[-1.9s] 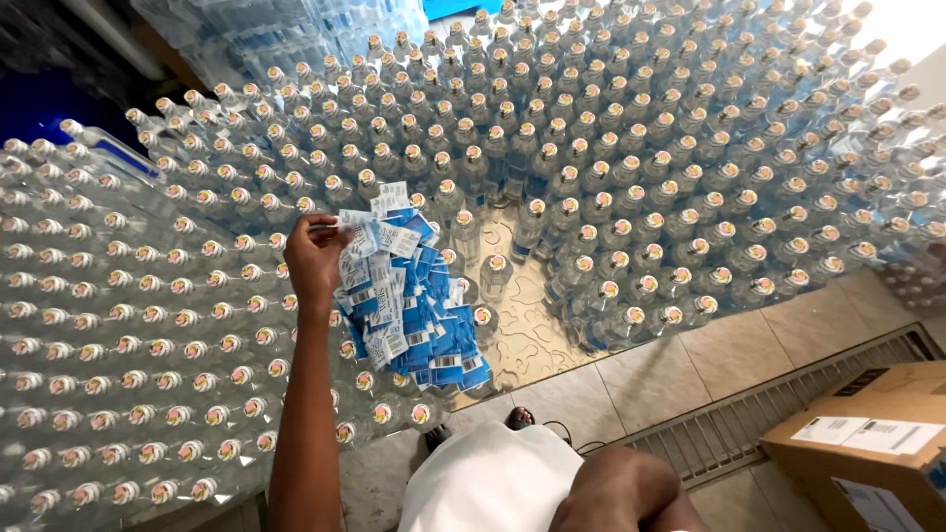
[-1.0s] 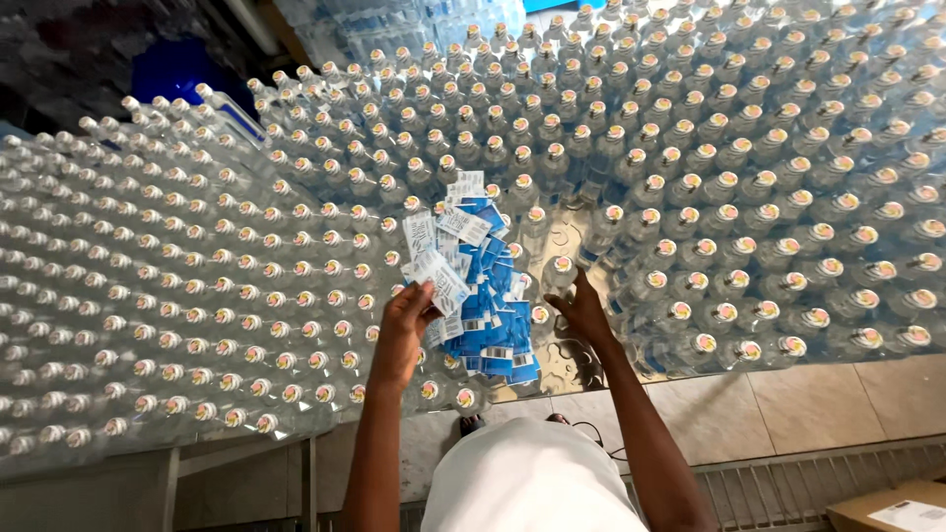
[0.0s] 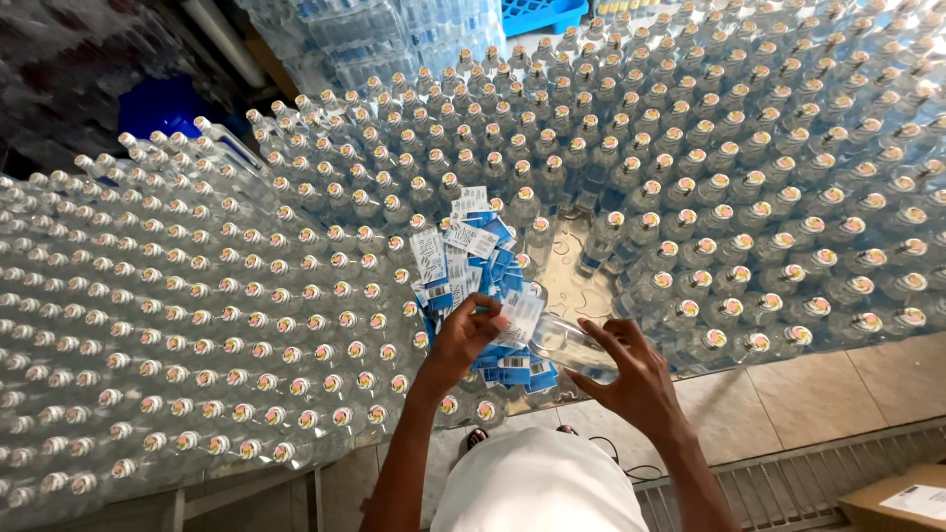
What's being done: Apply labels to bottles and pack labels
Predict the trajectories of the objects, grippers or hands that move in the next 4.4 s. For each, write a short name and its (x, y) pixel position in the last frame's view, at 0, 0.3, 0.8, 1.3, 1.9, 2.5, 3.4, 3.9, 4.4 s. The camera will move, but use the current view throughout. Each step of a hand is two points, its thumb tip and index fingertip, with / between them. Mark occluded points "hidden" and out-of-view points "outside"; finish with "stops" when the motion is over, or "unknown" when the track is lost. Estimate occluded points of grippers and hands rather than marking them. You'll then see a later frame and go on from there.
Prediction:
clear capped bottle: (569, 346) (563, 348) (561, 333) (547, 332) (529, 326) (567, 333) (618, 258) hidden hidden
blue and white label sleeve: (519, 316) (537, 323) (565, 344) (554, 355) (542, 356) (573, 370) hidden hidden hidden
left hand: (503, 319)/(501, 314) (532, 327)/(509, 287) (581, 360)/(540, 308) (546, 296)/(500, 241) (522, 283)/(485, 233) (603, 332)/(542, 239) (413, 357)/(366, 329) (444, 338)/(408, 305) (462, 235)/(442, 209)
right hand: (576, 373)/(581, 322) (560, 387)/(571, 328) (574, 382)/(602, 293) (561, 371)/(570, 293) (547, 393)/(547, 326) (619, 354)/(630, 291) (611, 248)/(618, 230) (612, 220)/(618, 202) (578, 332)/(557, 294)

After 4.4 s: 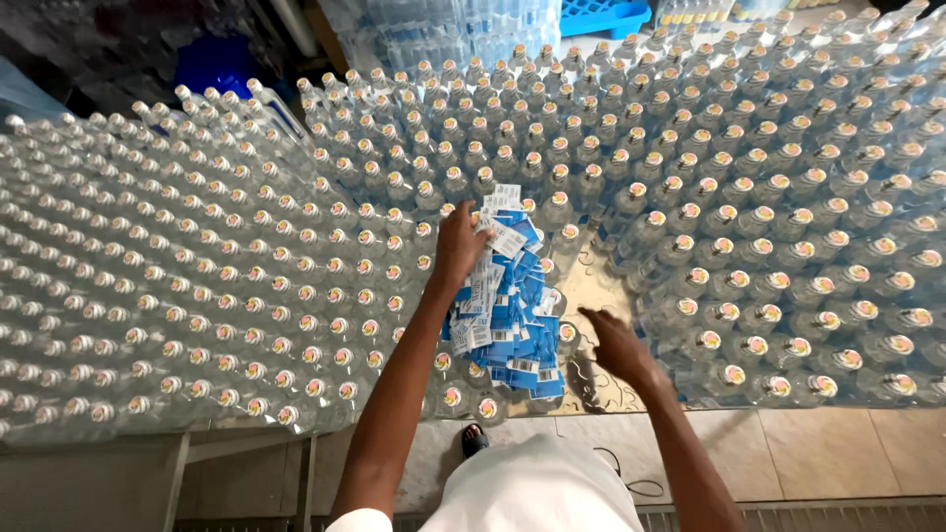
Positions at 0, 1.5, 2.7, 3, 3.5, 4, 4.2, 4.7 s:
clear capped bottle: (568, 338) (607, 335) (565, 341) (571, 338) (624, 356) (629, 289) stops
blue and white label sleeve: (501, 238) (616, 307) (600, 373) (609, 373) (648, 396) (621, 303) hidden hidden
left hand: (492, 232)/(476, 203) (601, 304)/(580, 269) (566, 303)/(515, 257) (569, 297)/(519, 252) (672, 356)/(585, 258) (585, 300)/(552, 229) (458, 279)/(432, 248) (450, 243)/(426, 227)
right hand: (594, 348)/(578, 306) (608, 369)/(647, 303) (585, 407)/(588, 318) (593, 412)/(598, 323) (672, 370)/(687, 295) (641, 280)/(653, 265) (647, 276)/(656, 262) (601, 317)/(600, 293)

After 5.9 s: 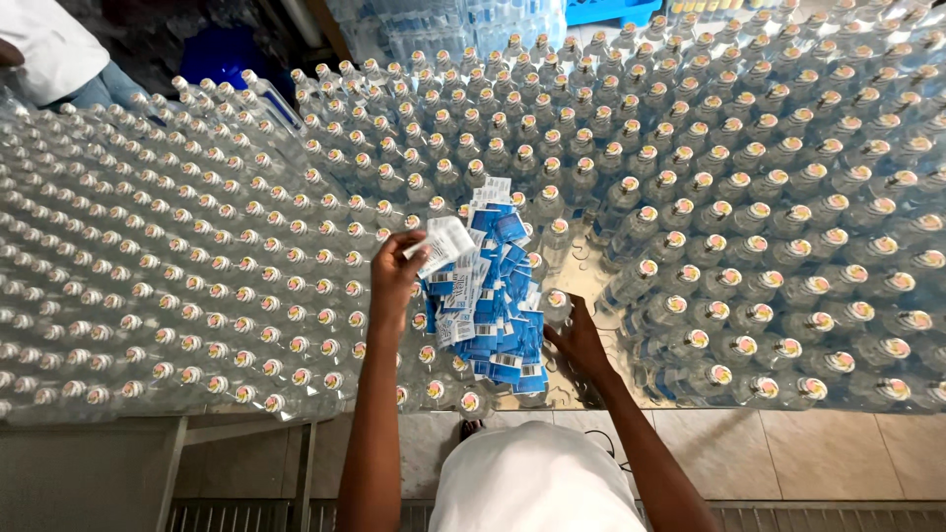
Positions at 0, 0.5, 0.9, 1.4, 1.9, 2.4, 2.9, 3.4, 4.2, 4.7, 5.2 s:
clear capped bottle: (557, 312) (580, 331) (567, 325) (533, 321) (505, 320) (515, 320) (546, 337) (651, 375) (651, 379) stops
blue and white label sleeve: (442, 245) (524, 264) (551, 291) (537, 342) (510, 356) (519, 359) (548, 376) hidden hidden hidden hidden
left hand: (434, 250)/(425, 235) (513, 256)/(511, 263) (543, 298)/(527, 261) (535, 378)/(526, 299) (505, 283)/(488, 226) (509, 279)/(497, 222) (567, 318)/(539, 231) (662, 405)/(660, 300) (438, 263)/(428, 249) (440, 238)/(424, 229) (416, 245)/(413, 253)
right hand: (541, 327)/(562, 299) (568, 355)/(599, 310) (553, 356)/(594, 300) (541, 367)/(587, 287) (487, 380)/(537, 301) (491, 395)/(544, 319) (571, 387)/(621, 327) (631, 374)/(639, 346) (648, 389)/(664, 359) (572, 327)/(575, 303) (540, 260)/(566, 230)

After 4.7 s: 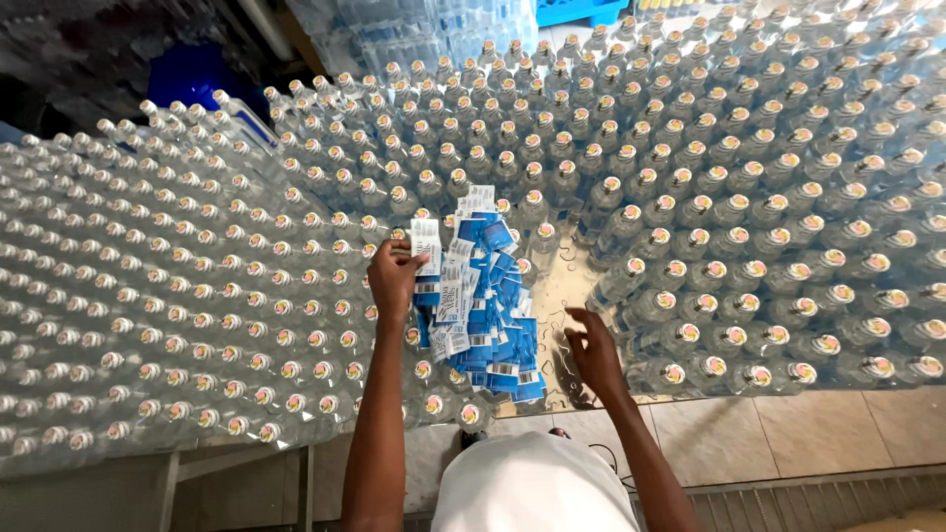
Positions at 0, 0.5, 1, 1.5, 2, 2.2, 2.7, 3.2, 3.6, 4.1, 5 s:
clear capped bottle: (542, 248) (545, 248) (566, 304) (548, 343) (539, 345) (525, 343) (491, 352) (494, 346) (550, 379) (588, 295) hidden
blue and white label sleeve: (426, 247) (422, 250) (424, 266) (498, 296) (536, 340) (536, 361) (505, 382) (508, 382) (542, 416) (584, 307) hidden
left hand: (428, 253)/(410, 245) (403, 262)/(401, 270) (420, 269)/(408, 256) (481, 286)/(488, 290) (526, 339)/(503, 293) (536, 371)/(507, 313) (493, 306)/(468, 254) (499, 300)/(477, 245) (597, 386)/(541, 273) (522, 316)/(465, 252) (421, 233)/(398, 214)
right hand: (566, 332)/(567, 308) (529, 267)/(552, 235) (551, 327)/(588, 288) (544, 377)/(569, 323) (539, 392)/(576, 313) (526, 395)/(571, 306) (494, 405)/(524, 320) (506, 410)/(534, 335) (596, 391)/(617, 325) (589, 277)/(597, 260) (554, 309)/(557, 293)

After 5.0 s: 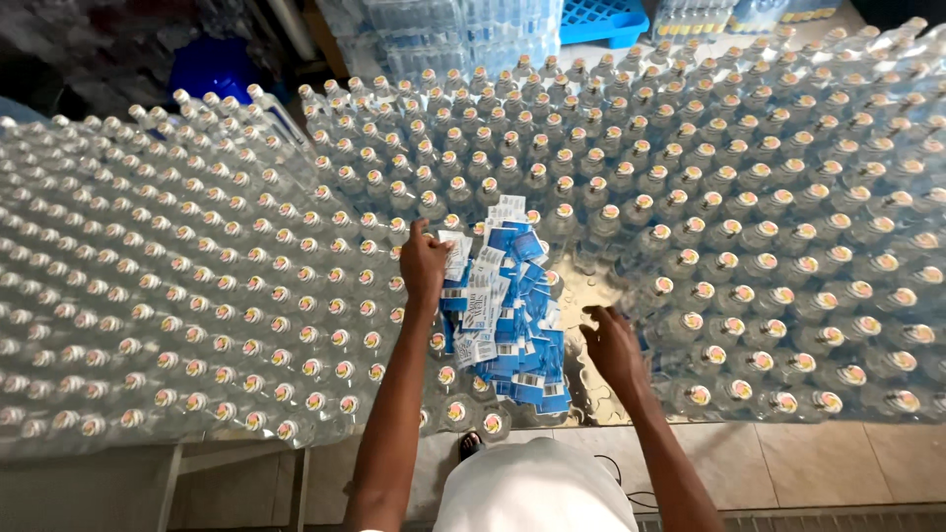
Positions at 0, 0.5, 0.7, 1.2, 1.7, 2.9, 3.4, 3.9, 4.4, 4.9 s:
clear capped bottle: (560, 229) (569, 227) (581, 259) (611, 359) (607, 367) (586, 397) (580, 399) (580, 401) (583, 394) (595, 401)
blue and white label sleeve: (454, 253) (416, 254) (417, 281) (509, 344) (537, 340) (512, 361) (513, 352) (518, 363) (528, 354) (572, 354)
left hand: (452, 243)/(429, 223) (416, 263)/(401, 241) (419, 288)/(382, 253) (507, 347)/(497, 315) (528, 338)/(518, 327) (519, 343)/(511, 356) (511, 331)/(478, 354) (515, 344)/(506, 375) (527, 328)/(553, 338) (563, 364)/(552, 307)
right hand: (580, 328)/(583, 312) (558, 223)/(568, 208) (569, 250)/(579, 239) (596, 367)/(633, 340) (585, 376)/(618, 354) (580, 426)/(608, 377) (578, 431)/(602, 380) (591, 438)/(599, 387) (589, 435)/(602, 383) (602, 426)/(590, 393)

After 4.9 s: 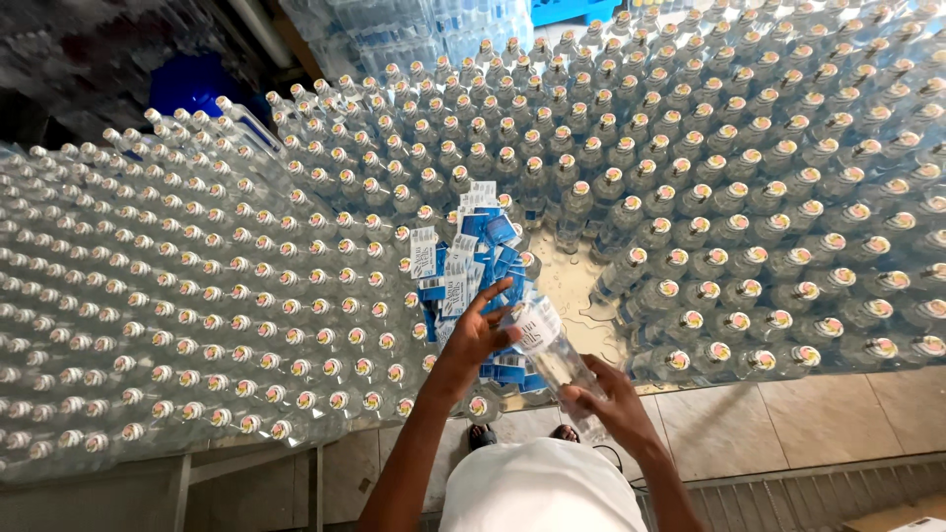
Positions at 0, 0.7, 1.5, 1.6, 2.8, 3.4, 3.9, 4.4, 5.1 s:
clear capped bottle: (563, 369) (568, 357) (561, 345) (568, 349) (578, 233) hidden hidden hidden hidden
clear capped bottle: (480, 405) (480, 405) (480, 405) (480, 405) (480, 405) (539, 390) (611, 383) (577, 358) (545, 385)
blue and white label sleeve: (535, 325) (575, 376) (580, 381) (586, 389) hidden hidden hidden hidden hidden
blue and white label sleeve: (423, 253) (423, 253) (423, 253) (423, 253) (422, 246) (423, 281) (519, 319) (533, 303) (528, 344)
left hand: (521, 334)/(514, 282) (582, 341)/(569, 308) (572, 315)/(578, 303) (582, 329)/(565, 299) (424, 247)/(400, 229) (423, 277)/(412, 271) (510, 311)/(511, 314) (521, 309)/(527, 305) (526, 349)/(525, 322)
right hand: (571, 393)/(564, 364) (586, 391)/(588, 319) (595, 395)/(579, 350) (611, 396)/(592, 337) (588, 242)/(588, 211) (529, 406)/(542, 369) (593, 402)/(615, 373) (572, 387)/(580, 342) (557, 395)/(571, 310)

